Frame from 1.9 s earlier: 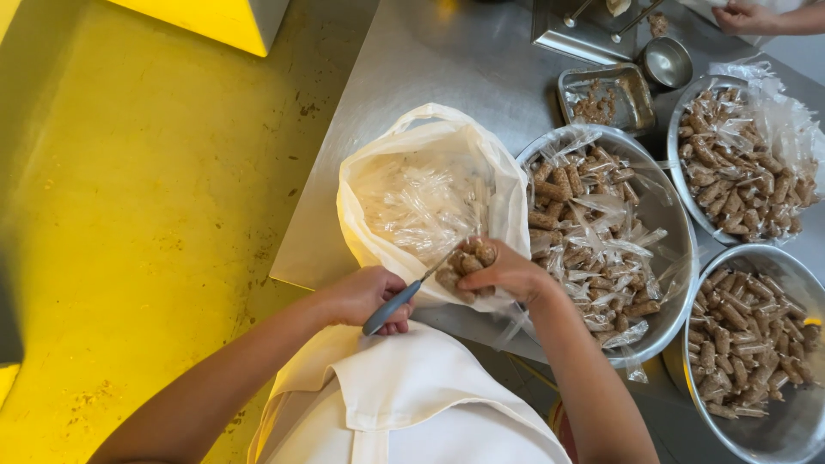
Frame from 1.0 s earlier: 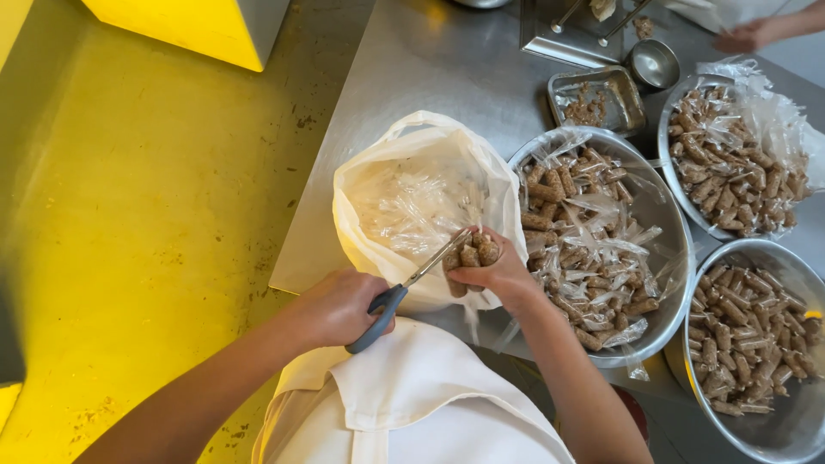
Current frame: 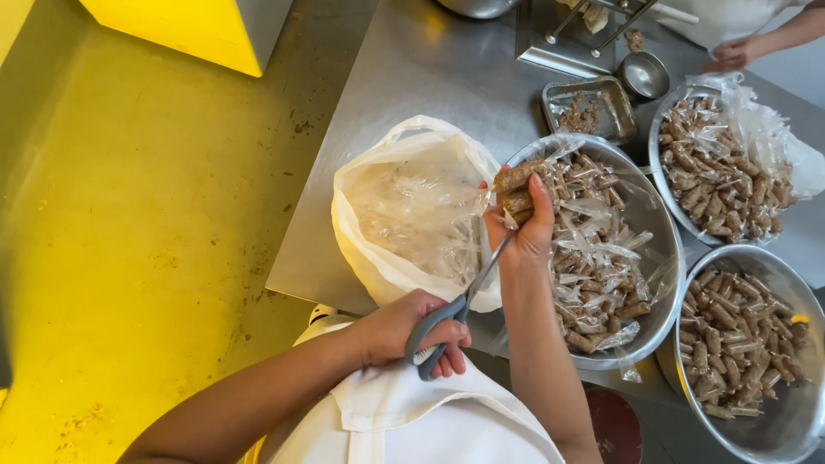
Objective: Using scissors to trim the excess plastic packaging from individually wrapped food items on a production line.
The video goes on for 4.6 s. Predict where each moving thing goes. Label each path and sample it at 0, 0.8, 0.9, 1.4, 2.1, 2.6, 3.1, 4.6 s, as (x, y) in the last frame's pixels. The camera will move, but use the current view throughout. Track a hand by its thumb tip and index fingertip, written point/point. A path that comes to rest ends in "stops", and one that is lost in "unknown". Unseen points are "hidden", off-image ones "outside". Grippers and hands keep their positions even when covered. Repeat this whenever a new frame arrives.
grey-handled scissors: (464, 298) (451, 288) (452, 291) (453, 289) (450, 285) (434, 278) (454, 272) (535, 289)
bunch of wrapped sausages: (520, 192) (522, 212) (530, 212) (525, 216) (519, 225) (557, 250) hidden hidden
left hand: (465, 331)/(463, 348) (463, 308)/(461, 324) (461, 312)/(462, 331) (460, 307)/(460, 326) (460, 309)/(462, 324) (439, 300)/(439, 315) (462, 292)/(463, 307) (548, 311)/(543, 320)
right hand: (531, 178)/(528, 172) (534, 202)/(532, 196) (540, 203)/(543, 199) (533, 206)/(535, 205) (526, 214)/(527, 213) (575, 246)/(572, 241) (581, 308)/(571, 296) (599, 347)/(583, 336)

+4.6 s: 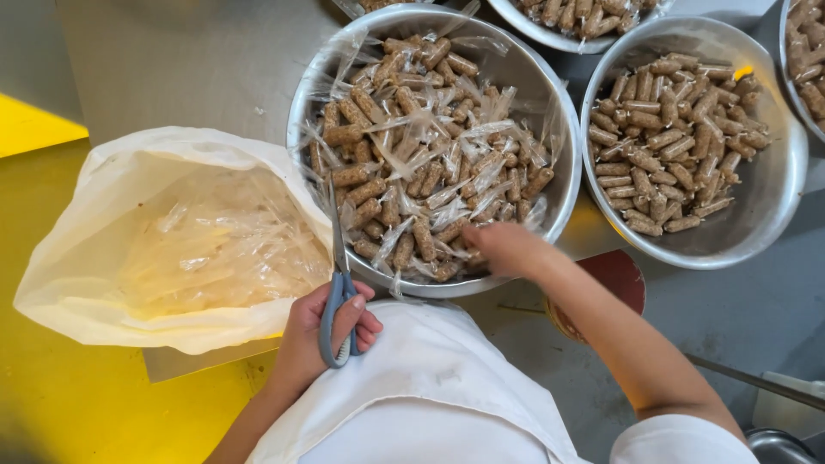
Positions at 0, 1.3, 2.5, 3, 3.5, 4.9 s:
grey-handled scissors: (342, 276) (332, 279) (233, 327) (210, 329) (215, 322) (199, 342)
bunch of wrapped sausages: (472, 245) (512, 155) (291, 214) (274, 217) (251, 217) (245, 239)
left hand: (363, 295)/(373, 300) (354, 298)/(363, 302) (233, 366)/(225, 352) (216, 364)/(230, 363) (226, 360)/(237, 355) (214, 372)/(227, 373)
right hand: (498, 258)/(478, 255) (502, 165)/(513, 141) (284, 237)/(276, 204) (291, 215)/(279, 209) (267, 211)/(259, 211) (262, 227)/(233, 220)

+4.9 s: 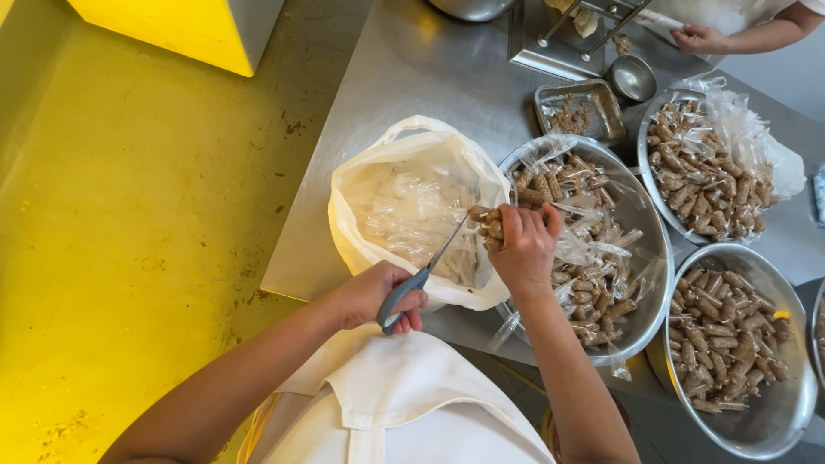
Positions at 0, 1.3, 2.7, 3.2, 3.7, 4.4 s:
grey-handled scissors: (423, 275) (465, 294) (437, 279) (425, 278) (429, 284) (402, 265)
bunch of wrapped sausages: (492, 226) (545, 203) (506, 217) (484, 216) (495, 230) (589, 254)
left hand: (427, 301)/(422, 309) (471, 325)/(472, 341) (448, 299)/(446, 312) (431, 302)/(433, 314) (429, 308)/(430, 323) (408, 290)/(413, 296)
right hand: (507, 225)/(501, 210) (542, 198)/(551, 179) (504, 210)/(500, 200) (463, 215)/(475, 210) (466, 227)/(486, 222) (602, 238)/(601, 240)

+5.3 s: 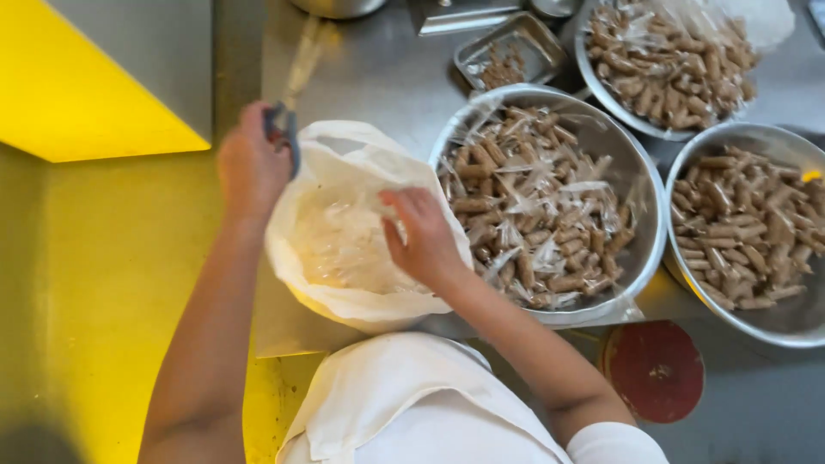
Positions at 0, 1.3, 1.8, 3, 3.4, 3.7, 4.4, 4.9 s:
grey-handled scissors: (286, 116) (384, 246) (459, 276) (478, 235) (465, 256) (443, 287) (365, 318) (350, 317)
bunch of wrapped sausages: hidden (622, 231) (577, 244) (568, 149) (633, 168) (538, 187) (431, 233) (414, 230)
left hand: (281, 142)/(268, 112) (410, 266)/(394, 233) (464, 294)/(460, 252) (478, 253)/(479, 217) (481, 286)/(471, 250) (453, 318)/(434, 305) (365, 355)/(356, 353) (354, 354)/(357, 349)
right hand: (386, 221)/(379, 197) (622, 240)/(628, 217) (584, 266)/(573, 247) (568, 159)/(571, 156) (647, 161)/(639, 145) (512, 201)/(517, 170) (424, 262)/(420, 221) (421, 244)/(411, 219)

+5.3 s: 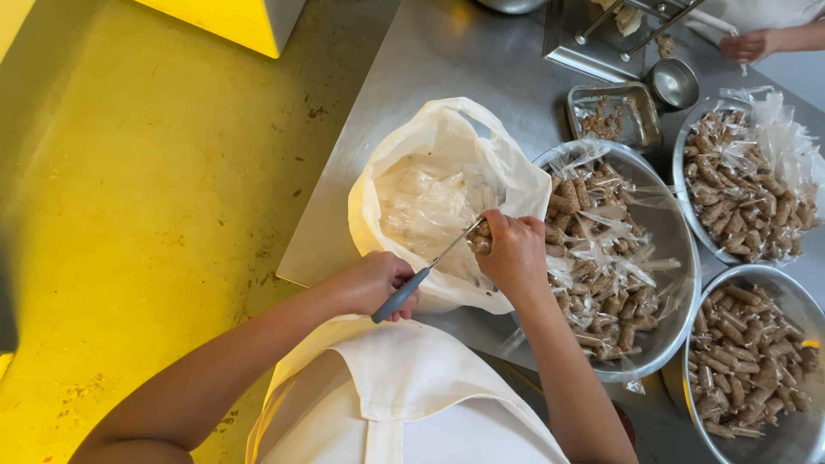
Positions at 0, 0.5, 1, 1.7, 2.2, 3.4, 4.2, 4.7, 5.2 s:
grey-handled scissors: (421, 275) (412, 260) (485, 297) (477, 287) (467, 283) (449, 289) (447, 291) (439, 279) (430, 276)
bunch of wrapped sausages: (483, 236) (495, 234) (562, 193) (548, 205) (540, 212) (512, 225) (524, 222) (504, 225) (516, 226)
left hand: (416, 305)/(414, 302) (412, 285)/(410, 293) (492, 331)/(488, 340) (481, 316)/(478, 326) (475, 312)/(469, 319) (453, 315)/(448, 323) (444, 324)/(444, 325) (438, 310)/(439, 310) (432, 307)/(430, 310)
right hand: (485, 249)/(484, 223) (491, 252)/(493, 227) (591, 179)/(575, 167) (573, 195)/(561, 185) (565, 199)/(552, 189) (521, 210)/(515, 214) (534, 207)/(525, 211) (517, 211)/(507, 212) (496, 215)/(521, 213)

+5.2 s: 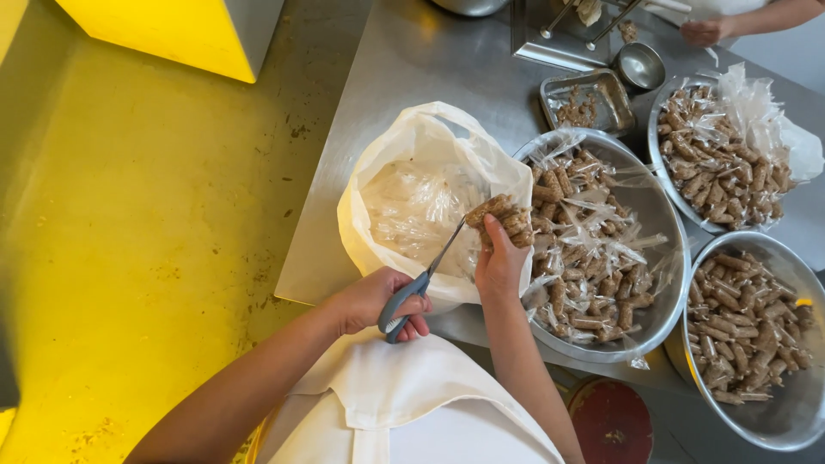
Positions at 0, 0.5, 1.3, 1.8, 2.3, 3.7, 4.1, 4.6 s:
grey-handled scissors: (424, 278) (421, 279) (475, 263) (532, 273) (539, 280) (537, 291) (527, 286) (496, 292)
bunch of wrapped sausages: hidden hidden (599, 282) (664, 259) (594, 269) (647, 266) (600, 275) (588, 235)
left hand: (430, 309)/(429, 312) (423, 301)/(420, 313) (482, 285)/(480, 294) (541, 294)/(538, 299) (550, 300)/(545, 304) (547, 314)/(540, 313) (535, 312)/(530, 308) (500, 323)/(479, 314)
right hand: (482, 212)/(507, 207) (481, 216)/(501, 211) (585, 287)/(608, 280) (651, 259)/(651, 252) (584, 269)/(611, 254) (629, 275)/(647, 252) (610, 301)/(597, 268) (562, 255)/(572, 226)

